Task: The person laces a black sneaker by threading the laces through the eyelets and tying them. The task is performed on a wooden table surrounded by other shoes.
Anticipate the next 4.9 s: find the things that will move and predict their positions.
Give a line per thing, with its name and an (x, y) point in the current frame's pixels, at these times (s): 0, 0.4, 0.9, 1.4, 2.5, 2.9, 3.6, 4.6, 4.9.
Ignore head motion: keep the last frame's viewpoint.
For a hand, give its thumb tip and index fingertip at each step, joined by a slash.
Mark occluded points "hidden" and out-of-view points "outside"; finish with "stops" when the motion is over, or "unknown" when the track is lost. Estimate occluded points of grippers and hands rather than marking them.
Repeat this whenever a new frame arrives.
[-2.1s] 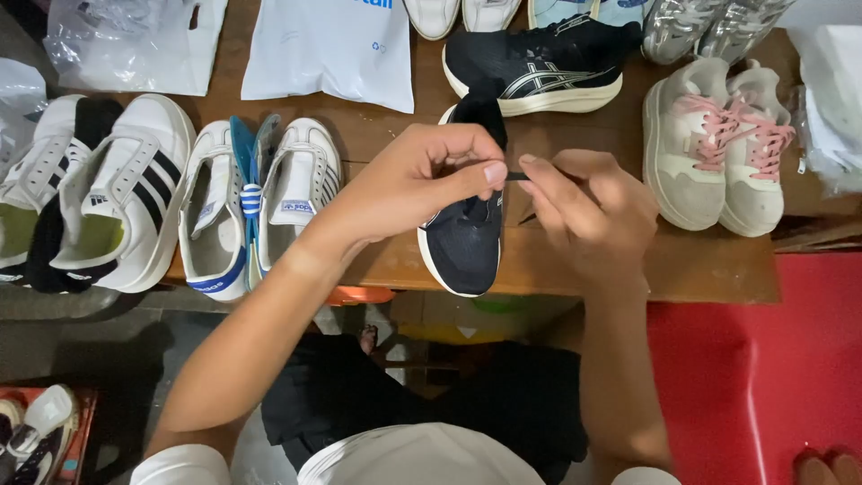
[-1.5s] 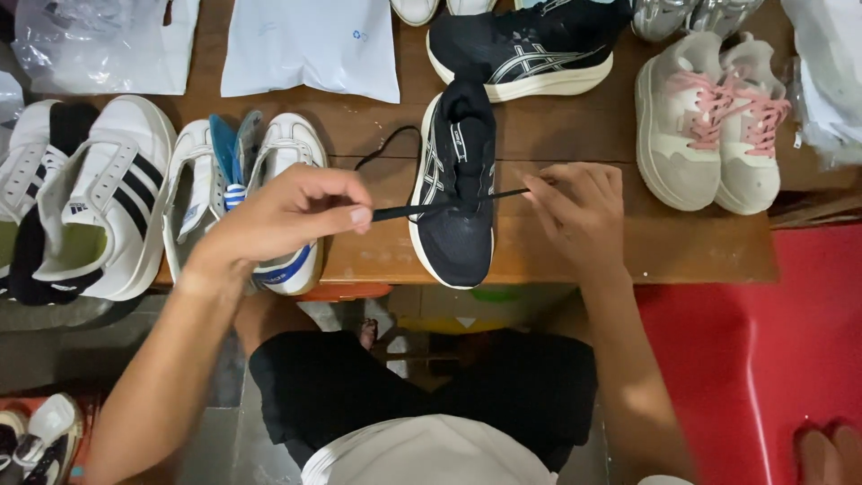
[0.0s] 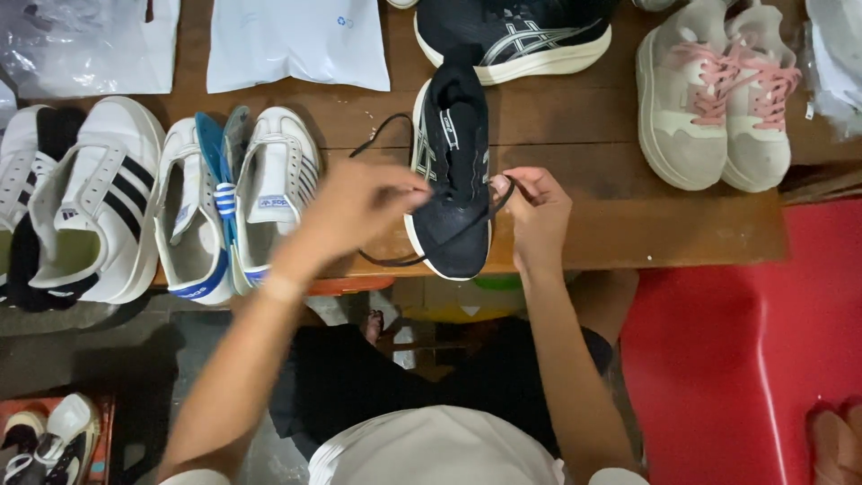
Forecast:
black shoelace: (451, 237) (492, 212) (493, 207) (497, 211) (482, 216) (517, 187) (530, 177) (381, 182) (380, 182)
left hand: (426, 194)/(435, 192) (474, 189)/(467, 172) (480, 186)/(475, 173) (485, 185)/(478, 175) (467, 174)/(461, 179) (463, 175)/(452, 177) (444, 173)/(445, 174) (32, 147)/(48, 161) unknown
right hand: (493, 178)/(505, 173) (495, 181)/(506, 177) (493, 179)/(505, 176) (496, 182)/(506, 180) (500, 184)/(504, 179) (569, 179)/(576, 182) (669, 131)/(675, 131) (492, 183)/(494, 177) (485, 187)/(488, 179)

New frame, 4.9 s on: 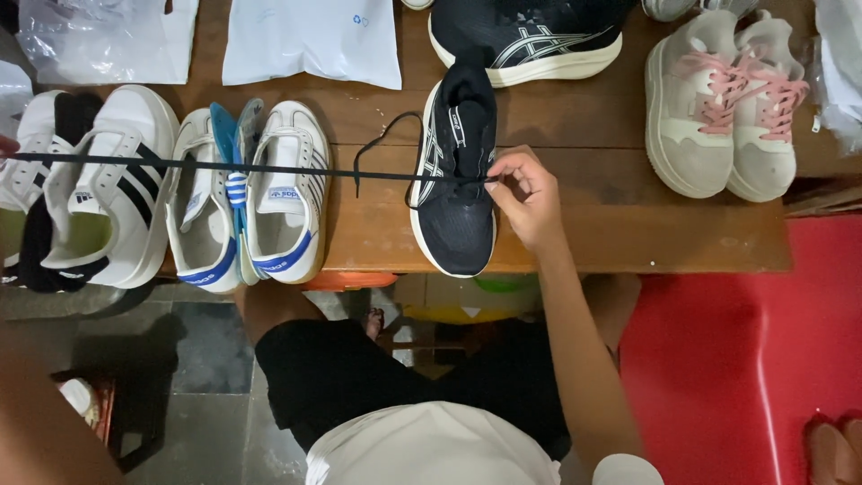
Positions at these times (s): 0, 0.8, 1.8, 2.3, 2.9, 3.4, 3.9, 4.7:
right hand: (487, 183)/(490, 175) (491, 192)/(485, 189) (481, 183)/(480, 187) (489, 173)/(473, 174) (492, 185)/(500, 184) (486, 185)/(508, 188) (475, 189)/(462, 183) (473, 163)/(450, 159)

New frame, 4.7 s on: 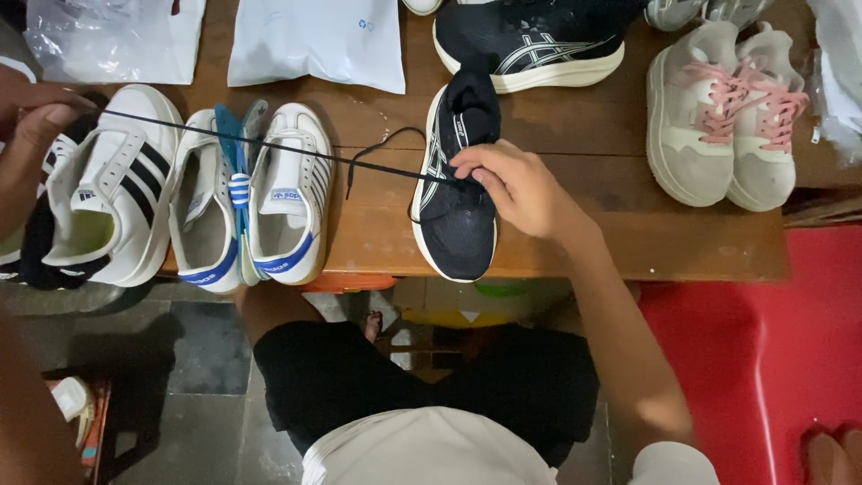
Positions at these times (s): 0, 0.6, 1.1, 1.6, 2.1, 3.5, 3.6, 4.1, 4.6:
black shoelace: (384, 168) (378, 187) (495, 194) (506, 202) (502, 203) (477, 215) (477, 215) (438, 185) (433, 184)
left hand: (61, 108)/(96, 112) (183, 168)/(201, 162) (422, 196)/(433, 181) (438, 216)/(436, 210) (434, 228)/(401, 237) (443, 177)/(436, 168) (446, 170)/(438, 163) (439, 166)/(429, 161) (434, 164)/(424, 161)
right hand: (478, 170)/(455, 166) (457, 176)/(424, 165) (588, 182)/(565, 160) (594, 199)/(584, 175) (610, 195)/(601, 176) (566, 212)/(562, 193) (533, 197)/(528, 184) (465, 174)/(470, 172) (460, 175)/(458, 169)

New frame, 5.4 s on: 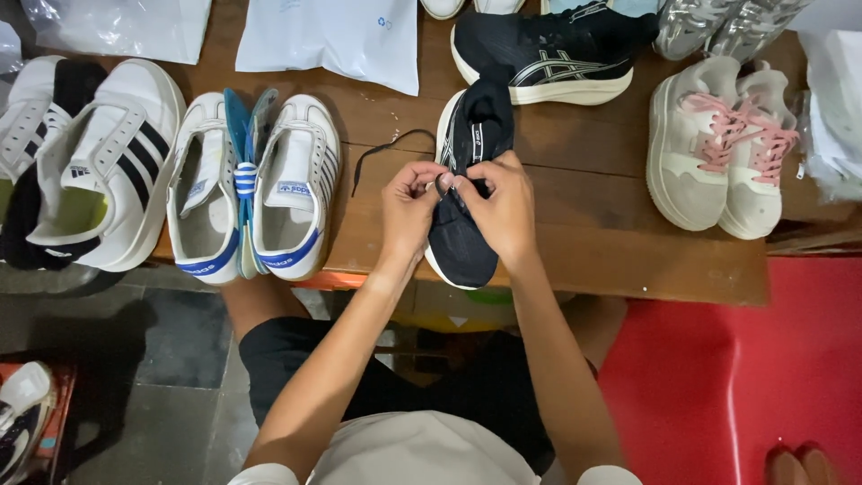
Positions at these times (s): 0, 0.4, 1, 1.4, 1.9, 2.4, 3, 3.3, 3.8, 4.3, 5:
black shoelace: (450, 189) (456, 189) (458, 185) (457, 166) (465, 164) (502, 175) (511, 197) (499, 176) stops
left hand: (456, 170)/(447, 165) (467, 176)/(461, 168) (434, 164)/(440, 164) (359, 155)/(370, 169) (374, 91)/(373, 144) (424, 93)/(424, 153) (441, 190)/(447, 171) (456, 206)/(466, 166) (459, 206)/(467, 185) (460, 206)/(473, 165) (466, 227)/(463, 169)
right hand: (457, 179)/(467, 175) (469, 179)/(476, 174) (503, 170)/(508, 174) (523, 180)/(526, 181) (553, 180)/(551, 186) (644, 210)/(641, 212) (736, 254)/(739, 251) (540, 224)/(549, 205) (513, 218)/(511, 199) (515, 217)/(515, 195) (500, 226)/(498, 204)

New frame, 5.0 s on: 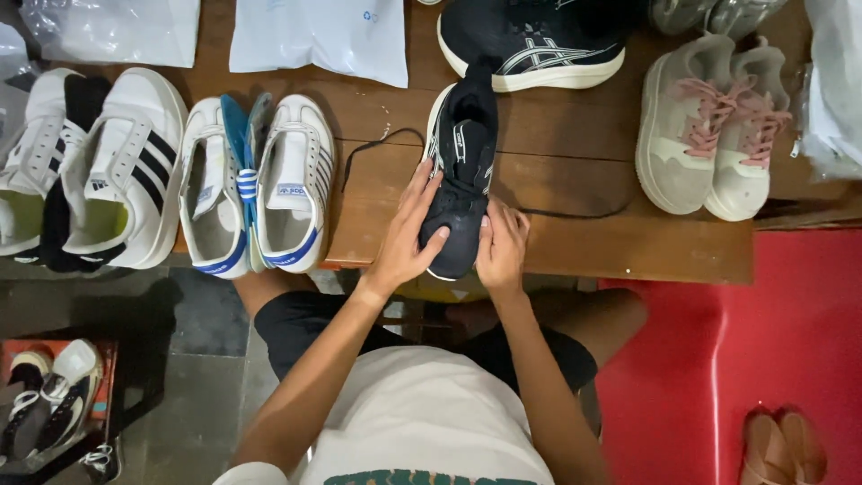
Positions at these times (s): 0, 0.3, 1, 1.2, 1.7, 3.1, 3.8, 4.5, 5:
black sneaker with white stripes: (459, 175) (450, 178) (449, 178) (449, 178) (446, 183) (441, 186) (446, 178) stops
black shoelace: (463, 190) (463, 190) (472, 188) (473, 187) (472, 193) (461, 150) (450, 206) (517, 207) (543, 195)
left hand: (449, 227)/(444, 174) (440, 231)/(437, 180) (433, 214)/(431, 164) (454, 147)/(471, 121) (479, 140)/(498, 130) (485, 119)/(447, 129) (417, 79)/(416, 75) (483, 225)/(490, 212) (497, 205)/(501, 211)
right hand: (486, 218)/(485, 196) (489, 207)/(491, 183) (498, 190)/(497, 191) (496, 189)/(495, 189) (491, 194)/(492, 192) (473, 163)/(463, 168) (482, 200)/(488, 197) (630, 168)/(647, 165) (599, 161)/(604, 157)

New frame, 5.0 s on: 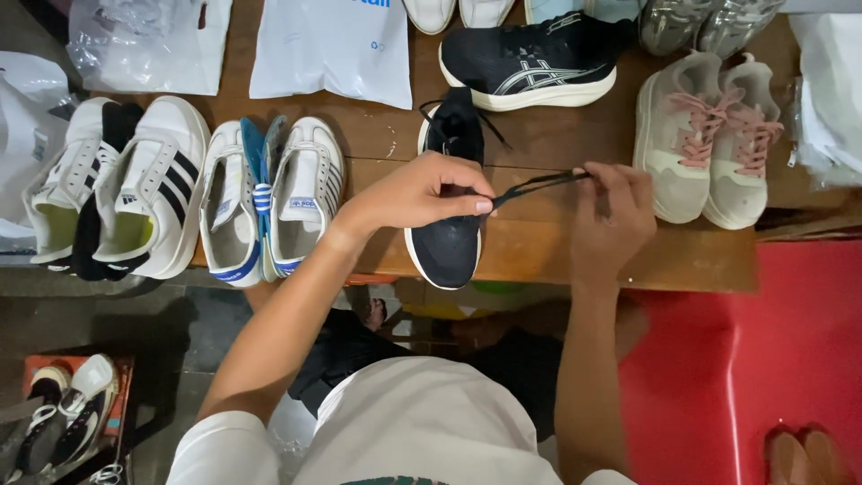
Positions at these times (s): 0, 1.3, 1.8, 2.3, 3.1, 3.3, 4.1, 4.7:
black shoelace: (525, 187) (473, 162) (430, 195) (426, 202) (474, 203) (473, 203) (481, 199) (483, 201)
left hand: (490, 206)/(494, 212) (425, 152)/(427, 162) (323, 198)/(319, 206) (325, 213)/(331, 214) (460, 199)/(462, 192) (463, 200)/(463, 190) (472, 192)/(469, 186) (473, 190)/(470, 186)
right hand: (588, 167)/(592, 163) (522, 175)/(524, 167) (524, 187)/(511, 184) (530, 189)/(516, 186) (483, 190)/(491, 183) stops

